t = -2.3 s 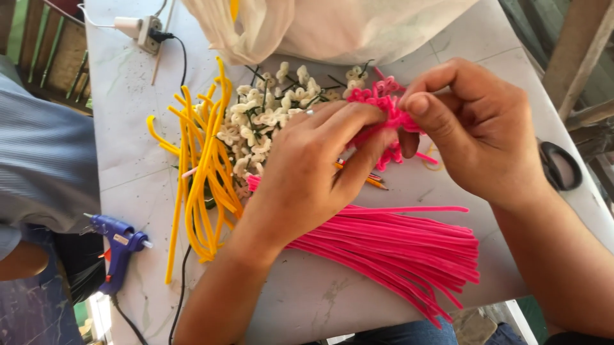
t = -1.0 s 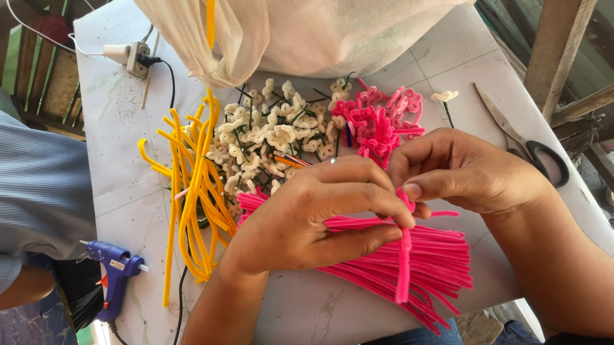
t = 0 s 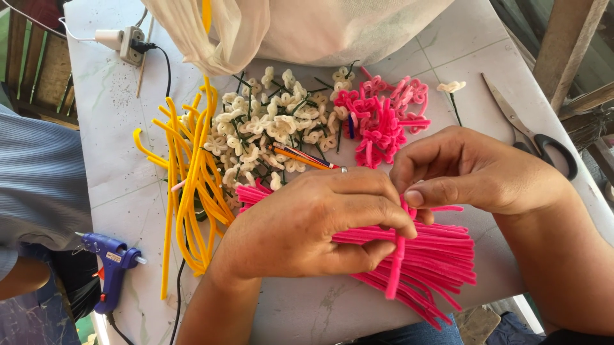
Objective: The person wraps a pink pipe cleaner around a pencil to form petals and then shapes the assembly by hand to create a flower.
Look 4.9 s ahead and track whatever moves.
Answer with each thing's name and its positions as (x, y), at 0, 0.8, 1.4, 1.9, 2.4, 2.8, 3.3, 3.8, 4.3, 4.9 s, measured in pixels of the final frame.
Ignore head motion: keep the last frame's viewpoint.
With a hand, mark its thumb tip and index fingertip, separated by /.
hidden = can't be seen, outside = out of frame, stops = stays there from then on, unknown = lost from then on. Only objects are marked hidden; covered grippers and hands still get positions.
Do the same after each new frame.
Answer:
pink pipe cleaner flower: (407, 207) (382, 145) (388, 149) (385, 149) (406, 174) (415, 188) (463, 136) (444, 131) (450, 114) (424, 163)
left hand: (398, 245)/(411, 236) (374, 156)/(366, 163) (379, 164)/(374, 161) (378, 161)/(372, 165) (398, 190)/(400, 153) (405, 191)/(400, 184) (443, 116)/(436, 133) (413, 120)/(415, 135) (454, 175)/(436, 124) (412, 162)/(396, 177)
right hand: (409, 199)/(407, 209) (397, 153)/(397, 144) (400, 153)/(403, 145) (390, 160)/(398, 150) (411, 182)/(407, 166) (417, 180)/(415, 176) (455, 146)/(469, 124) (443, 129)/(457, 127) (442, 116)/(473, 118) (422, 173)/(411, 171)

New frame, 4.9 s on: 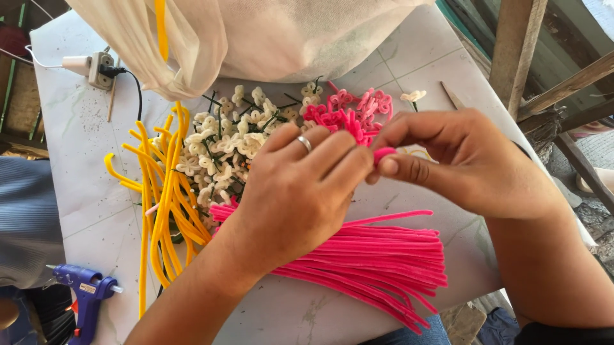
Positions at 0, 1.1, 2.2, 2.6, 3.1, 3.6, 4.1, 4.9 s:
pink pipe cleaner flower: (383, 155) (430, 296) (384, 103) (390, 109) (390, 117) (382, 100) (390, 110) (419, 136)
left hand: (370, 154)/(357, 170) (415, 285)/(413, 303) (379, 118)/(388, 108) (378, 124)/(389, 115) (398, 132)/(402, 131) (384, 118)/(398, 103) (394, 127)/(404, 98) (408, 150)/(389, 153)
right hand: (382, 164)/(373, 165) (480, 269)/(425, 253) (393, 103)/(406, 103) (384, 126)/(413, 104) (389, 128)/(408, 126) (411, 136)/(404, 124) (398, 120)/(410, 109) (442, 120)/(444, 126)

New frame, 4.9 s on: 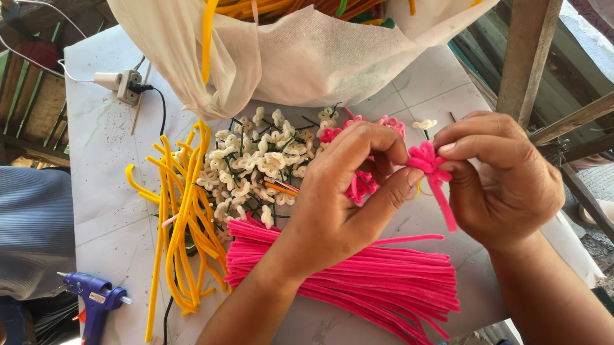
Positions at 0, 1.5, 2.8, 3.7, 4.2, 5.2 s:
pink pipe cleaner flower: (428, 162) (416, 163) (407, 155) (405, 155) (408, 175) (410, 180)
left hand: (420, 174)/(402, 176) (400, 163)/(408, 164) (399, 168)/(404, 153) (405, 169)/(409, 157) (401, 179)/(390, 189) (390, 174)/(394, 179)
right hand: (448, 148)/(451, 154) (408, 173)/(409, 161) (409, 164)/(420, 146) (412, 162)/(417, 156) (402, 184)/(408, 190) (400, 181)/(415, 180)

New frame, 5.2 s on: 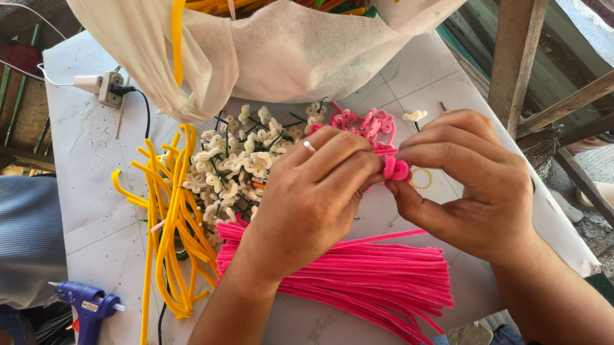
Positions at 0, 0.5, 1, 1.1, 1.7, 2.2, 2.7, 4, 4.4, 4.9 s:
pink pipe cleaner flower: (394, 169) (387, 173) (387, 162) (380, 154) (387, 167) (385, 153) (398, 164) (383, 183) (379, 172) (377, 155)
left hand: (374, 163)/(378, 169) (376, 178)/(373, 171) (383, 170)/(372, 173) (375, 162)/(364, 166) (365, 171)/(371, 170) (386, 166)/(388, 153) (387, 164)/(393, 150) (372, 176)/(365, 184) (368, 170)/(370, 170) (377, 163)/(365, 179)
right hand: (386, 171)/(400, 168) (396, 179)/(389, 181) (387, 174)/(392, 181) (380, 163)/(391, 172) (383, 162)/(394, 170) (395, 170)/(391, 157) (401, 170)/(402, 156) (383, 190)/(384, 180) (395, 174)/(386, 191) (380, 171)/(388, 182)

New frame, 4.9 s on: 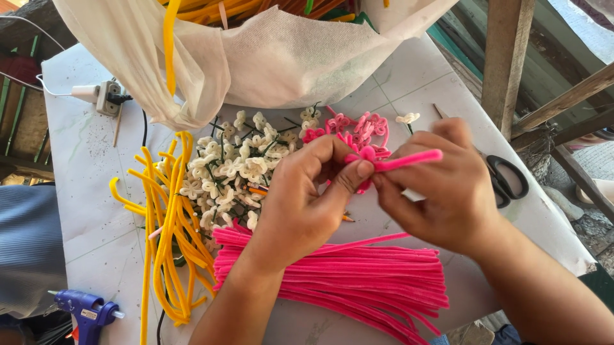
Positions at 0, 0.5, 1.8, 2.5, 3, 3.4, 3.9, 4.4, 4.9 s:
pink pipe cleaner flower: (369, 158) (367, 152) (353, 165) (390, 137) (386, 155) (399, 177) (402, 176) (392, 171) (395, 183)
left hand: (369, 166)/(357, 183) (364, 160)/(359, 161) (356, 176)/(362, 148) (378, 153)/(372, 174) (369, 153)/(372, 168) (386, 177)/(379, 183) (386, 180)/(381, 185) (384, 175)/(378, 180) (385, 191)/(383, 189)
right hand: (373, 174)/(381, 185) (377, 165)/(382, 152) (372, 168)/(372, 160) (392, 150)/(399, 136) (393, 160)/(395, 155) (400, 177)/(400, 177) (403, 173)/(406, 176) (405, 170)/(402, 171) (404, 174)/(407, 181)

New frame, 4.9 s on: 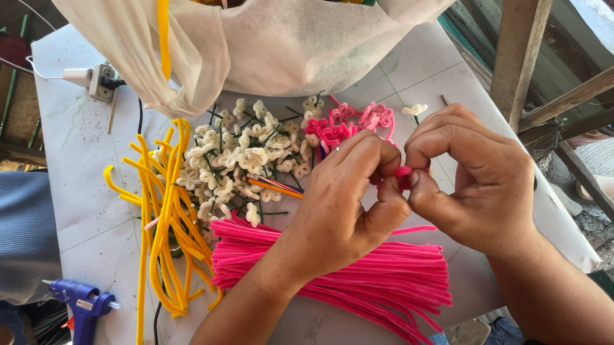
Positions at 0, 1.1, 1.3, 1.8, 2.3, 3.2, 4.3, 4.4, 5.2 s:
pink pipe cleaner flower: (403, 176) (401, 158) (401, 150) (392, 177) (403, 157) (338, 120) hidden hidden hidden
straight pink pipe cleaner: (393, 232) (393, 232) (393, 232) (393, 232) (393, 232) (393, 232) (288, 241) (292, 238) (364, 159)
left hand: (392, 184)/(391, 182) (385, 160)/(383, 165) (394, 159)/(392, 152) (386, 184)/(386, 182) (401, 170)/(397, 159) (332, 129)/(331, 132) (228, 273)/(217, 249) (231, 274)/(220, 249) (271, 192)/(272, 181)
right hand: (412, 167)/(415, 175) (424, 152)/(421, 146) (417, 149)/(418, 146) (412, 168)/(412, 176) (420, 151)/(420, 153) (445, 126)/(447, 124) (303, 247)/(298, 239) (305, 241)/(298, 238) (389, 153)/(374, 147)

